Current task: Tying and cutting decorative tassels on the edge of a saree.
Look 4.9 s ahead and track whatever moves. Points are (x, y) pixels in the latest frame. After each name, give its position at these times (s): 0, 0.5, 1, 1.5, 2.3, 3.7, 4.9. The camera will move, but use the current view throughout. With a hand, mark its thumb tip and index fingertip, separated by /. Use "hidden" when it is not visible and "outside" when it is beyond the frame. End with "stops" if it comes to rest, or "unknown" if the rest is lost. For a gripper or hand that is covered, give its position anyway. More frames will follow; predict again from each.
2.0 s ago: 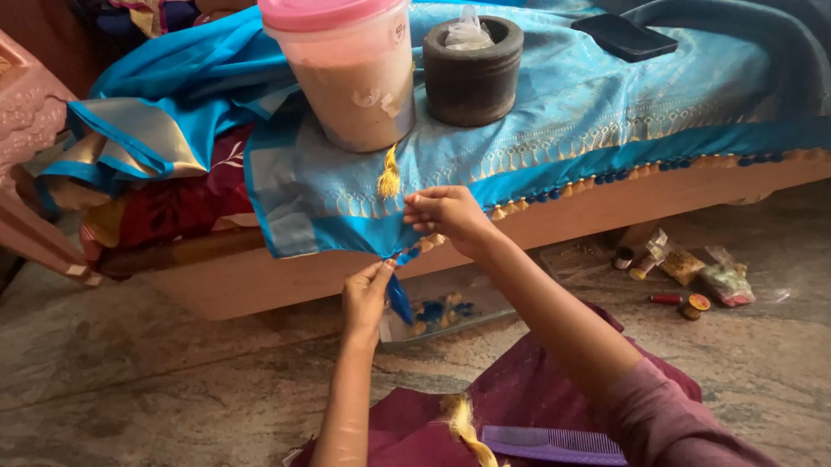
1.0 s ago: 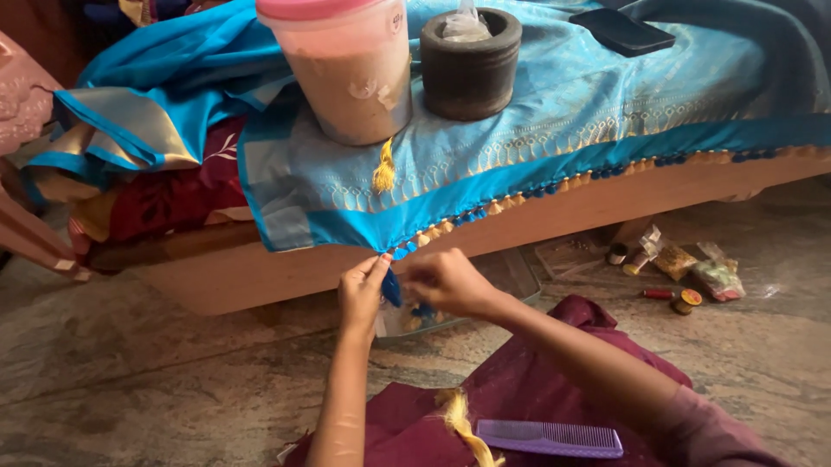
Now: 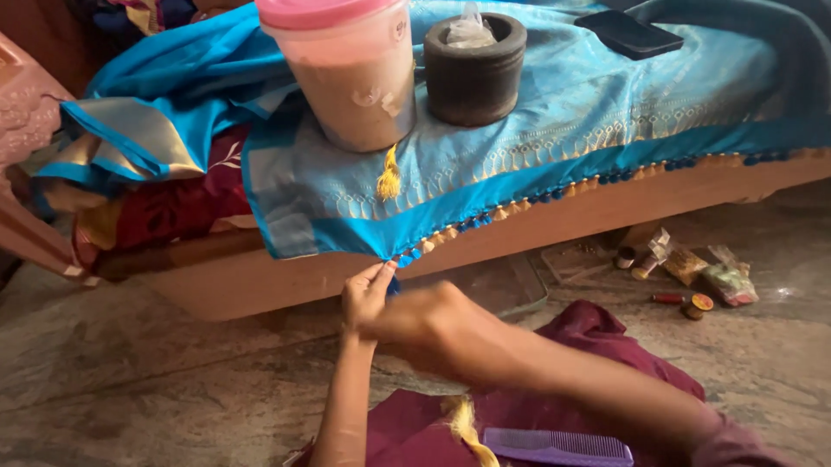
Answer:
blue silk thread bundle: (393, 285) (395, 293) stops
right hand: (394, 348)/(372, 331) (477, 439)/(461, 416) outside (592, 383)/(568, 381) outside (756, 430)/outside (399, 259)/(396, 258)

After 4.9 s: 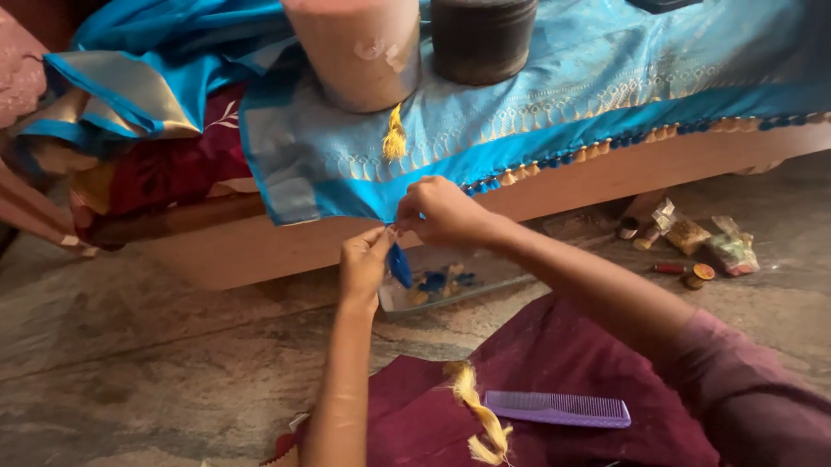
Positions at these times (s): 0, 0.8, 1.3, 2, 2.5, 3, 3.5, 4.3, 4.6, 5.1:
left hand: (392, 229)/(402, 229) (390, 231)/(383, 230) (385, 235)/(394, 236) (388, 239)/(386, 233) (384, 233)/(392, 237) (385, 240)/(389, 239) (384, 234)/(385, 233) (386, 232)/(382, 232) (385, 233)/(389, 237) (387, 236)/(382, 234)
right hand: (405, 223)/(403, 222) (370, 222)/(366, 217) (400, 234)/(395, 232) (362, 227)/(369, 220) (390, 239)/(386, 233) (356, 230)/(364, 223) (394, 232)/(389, 225) (401, 227)/(394, 221) (398, 209)/(401, 207) (391, 230)/(388, 229)

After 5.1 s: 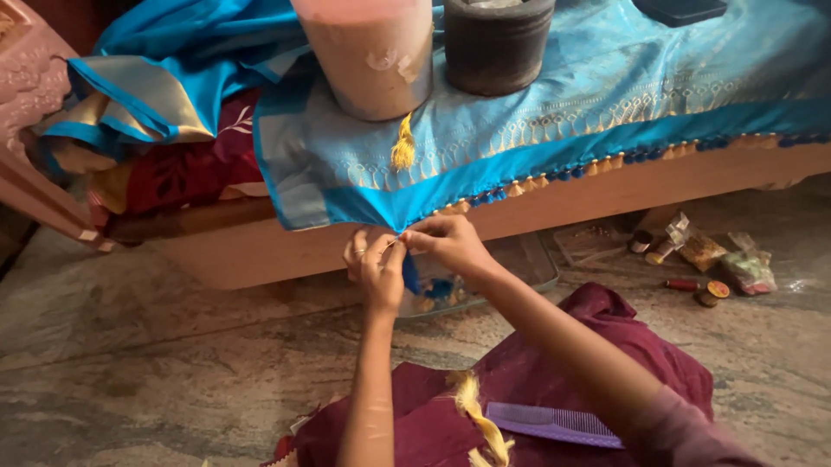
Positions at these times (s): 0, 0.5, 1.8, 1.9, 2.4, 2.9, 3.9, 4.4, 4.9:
left hand: (405, 242)/(399, 240) (416, 244)/(411, 232) (396, 228)/(397, 226) (394, 229)/(396, 227) (387, 223)/(385, 226) (395, 225)/(392, 231) (404, 229)/(401, 227) (395, 223)/(388, 226) (396, 221)/(393, 224)
right hand: (409, 236)/(406, 236) (409, 222)/(406, 225) (402, 238)/(406, 215) (400, 241)/(403, 215) (412, 232)/(412, 236) (415, 232)/(415, 235) (414, 223)/(416, 219) (403, 221)/(397, 215) (407, 231)/(408, 228)

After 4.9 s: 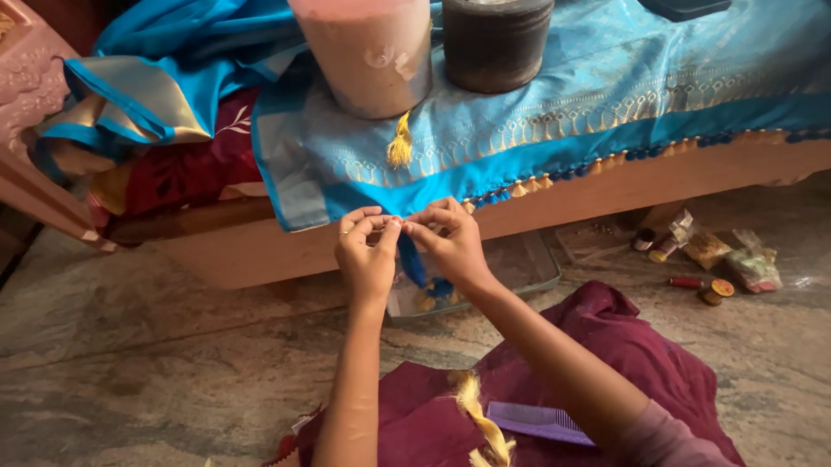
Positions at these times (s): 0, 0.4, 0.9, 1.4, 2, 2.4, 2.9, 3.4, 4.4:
black-handled scissors: hidden hidden hidden outside outside outside (544, 352) (512, 318) (519, 321)
left hand: (396, 219)/(393, 221) (383, 212)/(385, 222) (385, 205)/(393, 234) (389, 230)/(390, 214) (418, 232)/(395, 240) (400, 232)/(394, 233) (390, 247)/(389, 244) (394, 253)/(394, 253) (399, 242)/(391, 230)
right hand: (407, 228)/(408, 225) (423, 207)/(425, 209) (418, 211)/(421, 211) (431, 261)/(435, 256) outside outside (555, 372)/(563, 381) (514, 326)/(538, 341) (532, 330)/(553, 346)

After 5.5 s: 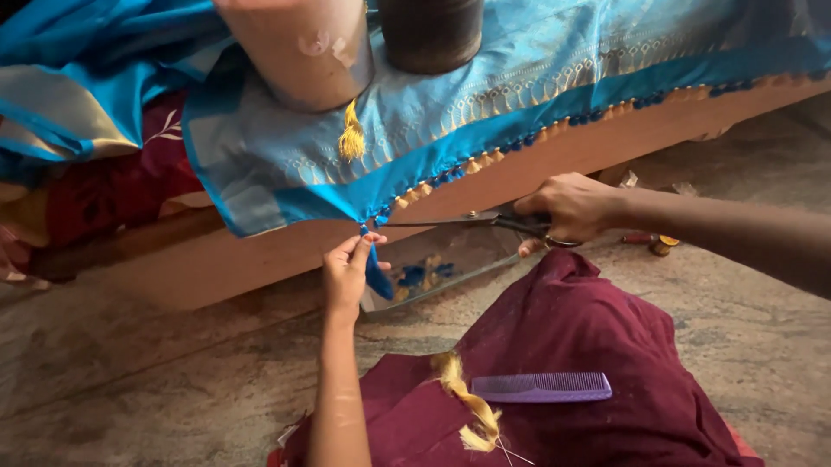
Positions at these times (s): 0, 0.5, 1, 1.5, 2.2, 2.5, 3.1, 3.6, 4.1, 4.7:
blue silk thread bundle: (377, 275) (374, 272) (374, 275) (378, 276) (381, 264) (391, 265) (527, 355) (485, 325) stops
black-handled scissors: (487, 221) (457, 218) (449, 220) (453, 222) hidden hidden hidden hidden hidden hidden
blue saree with tasselled border: (470, 96) (470, 96) (470, 96) (470, 96) (470, 96) (470, 96) (470, 96) (470, 96) (435, 90) (440, 89)
left hand: (368, 236)/(381, 240) (364, 237)/(378, 236) (365, 238)/(381, 240) (367, 239)/(381, 239) (366, 246)/(378, 243) (378, 251)/(391, 249) (364, 270)/(362, 269) (314, 226)/(321, 219) (328, 218)/(335, 208) (342, 224)/(346, 220)
right hand: (522, 258)/(545, 225) (492, 251)/(506, 220) (483, 252)/(498, 221) (492, 256)/(493, 226) (585, 433)/(577, 415) (417, 331)/(413, 282) (570, 360)/(580, 366) (396, 256)/(394, 236) (364, 226)/(360, 224) (359, 211)/(356, 207)

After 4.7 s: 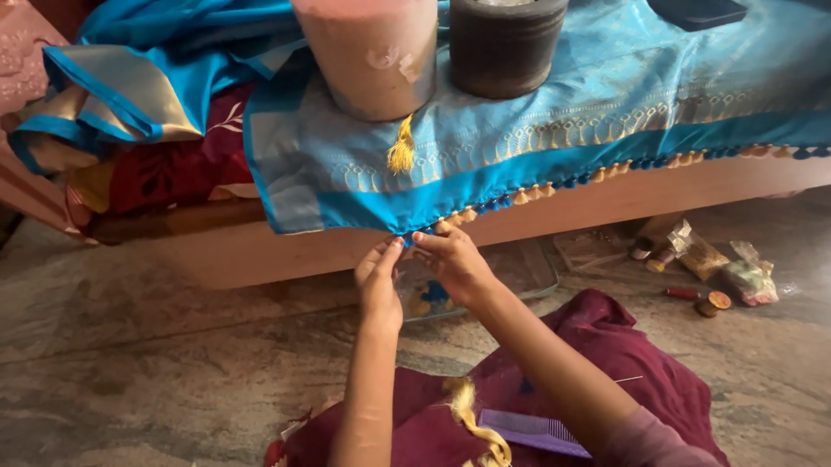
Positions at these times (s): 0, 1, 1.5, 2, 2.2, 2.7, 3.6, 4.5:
blue saree with tasselled border: (528, 122) (529, 122) (535, 127) (537, 128) (538, 129) (537, 134) (514, 137) (499, 136)
left hand: (397, 242)/(401, 238) (359, 230)/(396, 207) (416, 236)/(421, 232) (412, 232)/(416, 226) (424, 234)/(427, 230) (432, 230)/(437, 225) (436, 230)/(442, 228) (454, 215)/(463, 215)
right hand: (418, 234)/(415, 229) (492, 202)/(480, 205) (445, 224)/(446, 218) (444, 254)/(447, 248) (461, 228)/(456, 223) (471, 255)/(472, 253) (659, 170)/(645, 168) (643, 165)/(633, 170)

